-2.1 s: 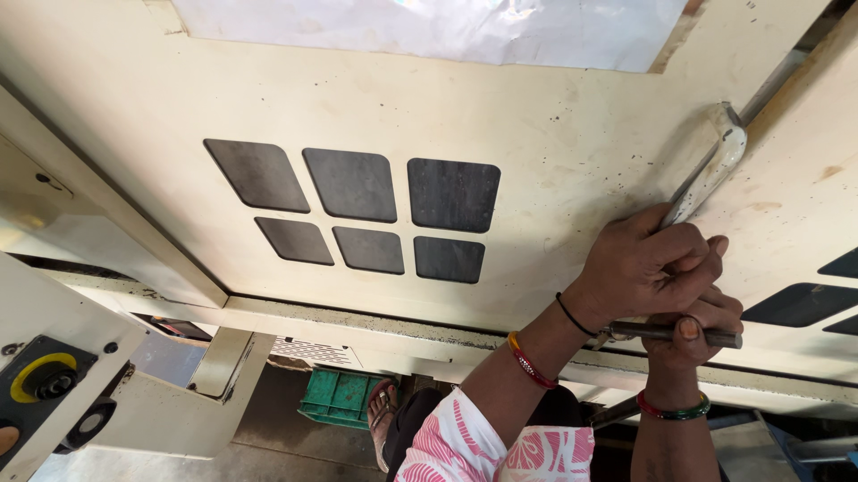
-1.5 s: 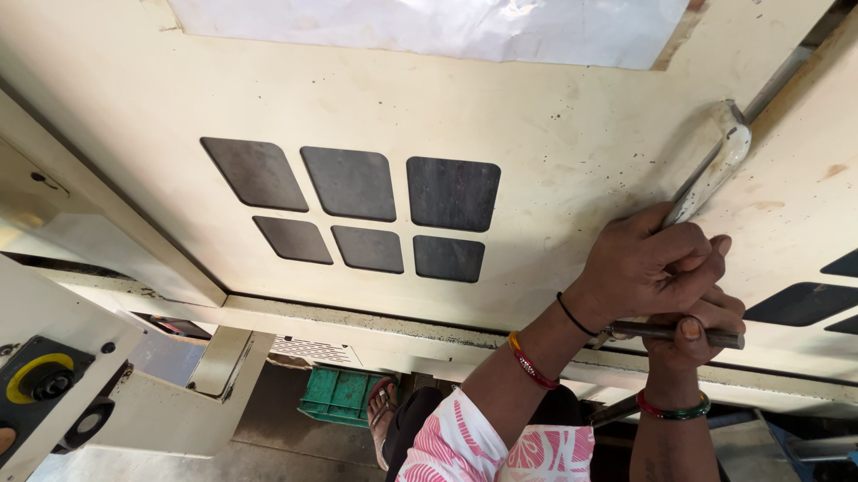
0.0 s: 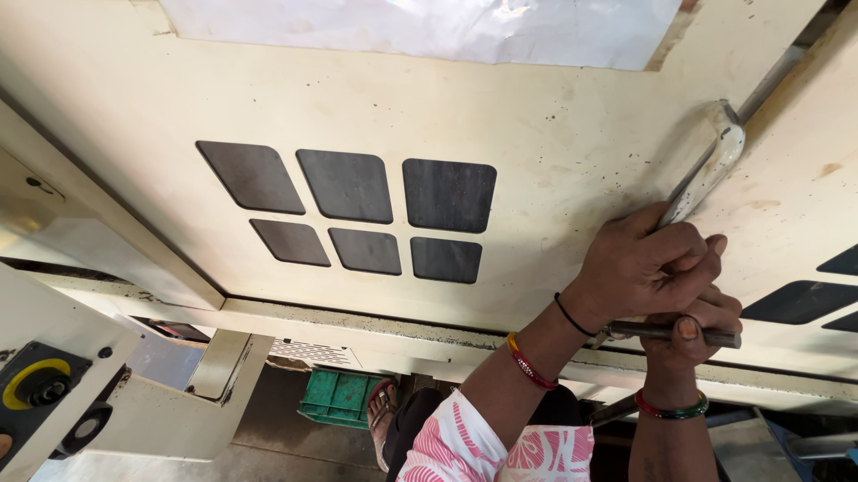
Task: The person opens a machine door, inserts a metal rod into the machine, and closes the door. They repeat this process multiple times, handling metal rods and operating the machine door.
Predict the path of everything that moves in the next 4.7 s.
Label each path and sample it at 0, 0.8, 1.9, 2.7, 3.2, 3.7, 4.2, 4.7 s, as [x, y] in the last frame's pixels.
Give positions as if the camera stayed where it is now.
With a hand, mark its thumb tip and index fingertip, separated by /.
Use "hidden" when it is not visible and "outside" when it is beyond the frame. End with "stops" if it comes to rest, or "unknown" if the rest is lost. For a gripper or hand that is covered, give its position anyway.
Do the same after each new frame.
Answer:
cream sliding machine door: [449, 195] [449, 195] [432, 219] [327, 200] [198, 138] [92, 117] [119, 102] [119, 102]
steel rod: [673, 332] [672, 332] [734, 343] [522, 213] [477, 185] [446, 150] [474, 147] [442, 118]
steel rod: hidden hidden hidden hidden [439, 118] [439, 118] [470, 124] [440, 151]
left hand: [717, 245]/[680, 268] [721, 249]/[679, 271] [677, 250]/[638, 270] [507, 226]/[499, 251] [366, 191]/[324, 190] [264, 178]/[220, 178] stops
right hand: [687, 322]/[661, 310] [691, 321]/[664, 307] [755, 326]/[727, 316] [580, 228]/[572, 241] [487, 172]/[493, 162] [439, 103]/[455, 126] [487, 123]/[503, 122] [456, 120]/[476, 113]

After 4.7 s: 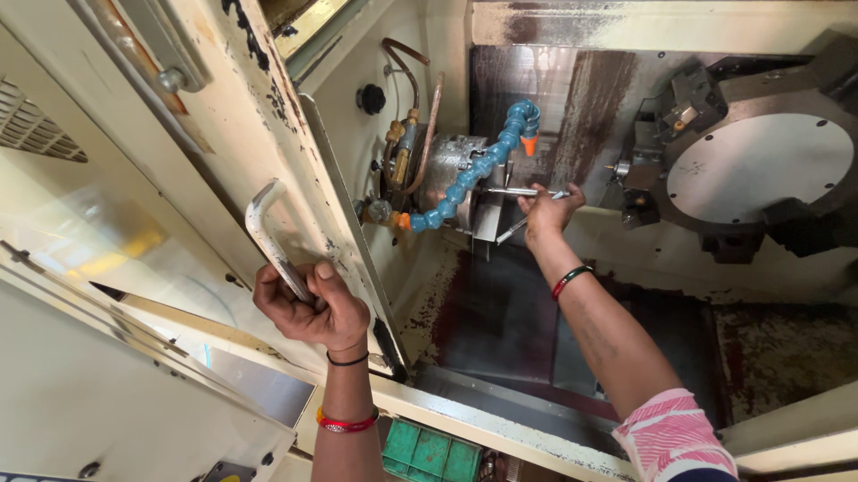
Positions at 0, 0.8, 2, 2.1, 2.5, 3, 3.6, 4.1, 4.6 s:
cream sliding machine door: [181, 221] [181, 221] [258, 232] [252, 237] [227, 266] [331, 289] [429, 296] [480, 293] [498, 286]
steel rod: [524, 191] [516, 192] [478, 204] [478, 204] [478, 204] hidden hidden hidden hidden
steel rod: [519, 226] [508, 250] [364, 384] [335, 421] outside outside outside outside outside
left hand: [320, 265]/[278, 265] [318, 258]/[278, 259] [303, 232]/[290, 225] [301, 239]/[287, 230] [361, 264]/[356, 260] [533, 306]/[516, 294] [666, 353]/[638, 320] [758, 386]/[728, 333] [782, 396]/[760, 333]
right hand: [542, 192]/[566, 184] [515, 211]/[541, 194] [369, 371]/[350, 347] [328, 431]/[304, 397] outside outside outside outside outside

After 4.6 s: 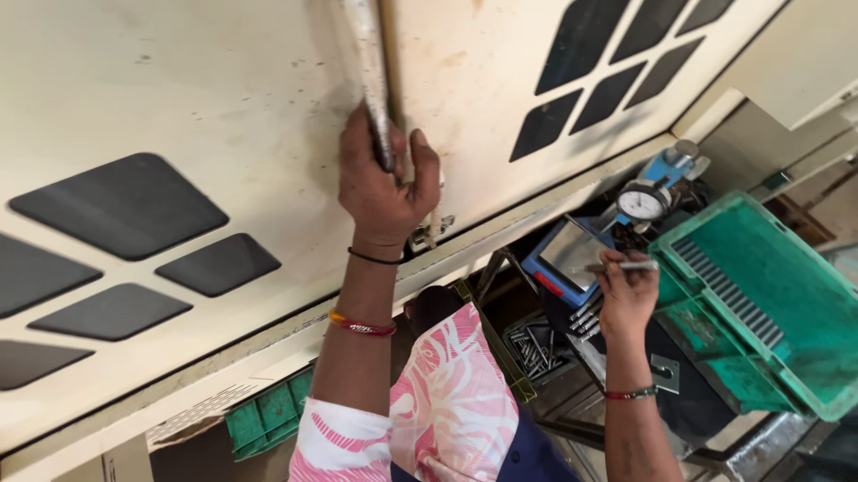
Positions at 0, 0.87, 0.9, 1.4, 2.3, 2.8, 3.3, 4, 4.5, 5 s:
steel rod: [623, 266] [601, 254] [601, 253] [599, 246] [600, 237] [599, 237] [601, 236] [603, 246] [584, 338] [567, 314]
left hand: [414, 137]/[370, 99] [416, 130]/[361, 97] [416, 130]/[360, 97] [417, 131]/[365, 96] [416, 132]/[367, 96] [416, 133]/[365, 98] [417, 134]/[363, 100] [417, 135]/[355, 93] [599, 354]/[586, 332] [578, 328]/[576, 331]
right hand: [614, 264]/[630, 254] [576, 264]/[586, 256] [576, 265]/[585, 257] [575, 261]/[586, 252] [576, 253]/[588, 245] [577, 251]/[589, 244] [578, 251]/[591, 244] [578, 256]/[585, 259] [573, 359]/[576, 348] [628, 386]/[669, 375]

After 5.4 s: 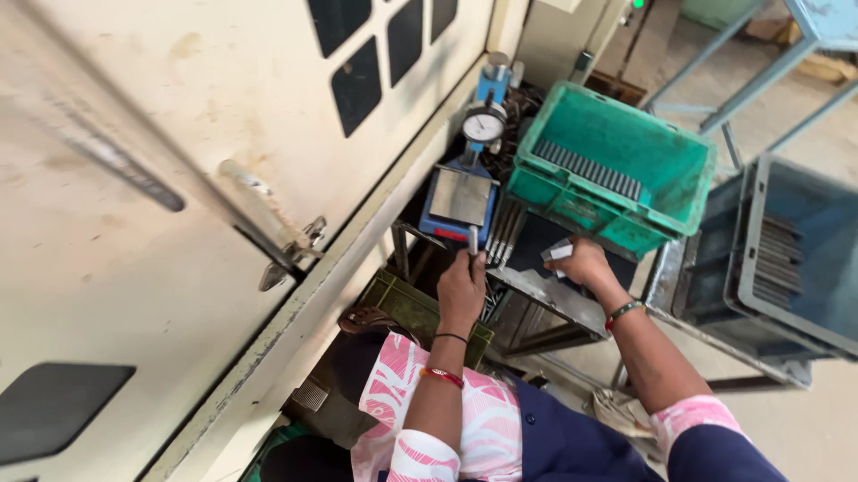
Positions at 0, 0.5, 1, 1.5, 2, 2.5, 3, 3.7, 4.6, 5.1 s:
steel rod: [473, 246] [444, 252] [424, 265] [470, 259] [480, 262] [477, 263] [462, 274] [470, 281] [449, 275] [398, 290]
square slotted metal gauge: [560, 250] [479, 269] [453, 273] [479, 268] [485, 268] [479, 267] [458, 277] [463, 289] [454, 290] [438, 262]
small dark metal gauge: [548, 257] [519, 268] [484, 280] [496, 276] [501, 275] [499, 273] [477, 278] [490, 281] [452, 243] [486, 272]
left hand: [484, 253]/[478, 254] [460, 264]/[452, 274] [439, 267]/[438, 277] [464, 278]/[459, 262] [467, 277]/[465, 261] [464, 280]/[461, 263] [461, 291]/[452, 277] [480, 296]/[468, 281] [476, 291]/[456, 277] [432, 276]/[425, 275]
right hand: [547, 265]/[569, 243] [473, 256]/[468, 258] [470, 252]/[472, 268] [483, 248]/[481, 264] [487, 246]/[488, 265] [482, 247]/[486, 266] [456, 258]/[460, 276] [462, 262]/[468, 278] [466, 226]/[461, 250] [479, 252]/[469, 252]

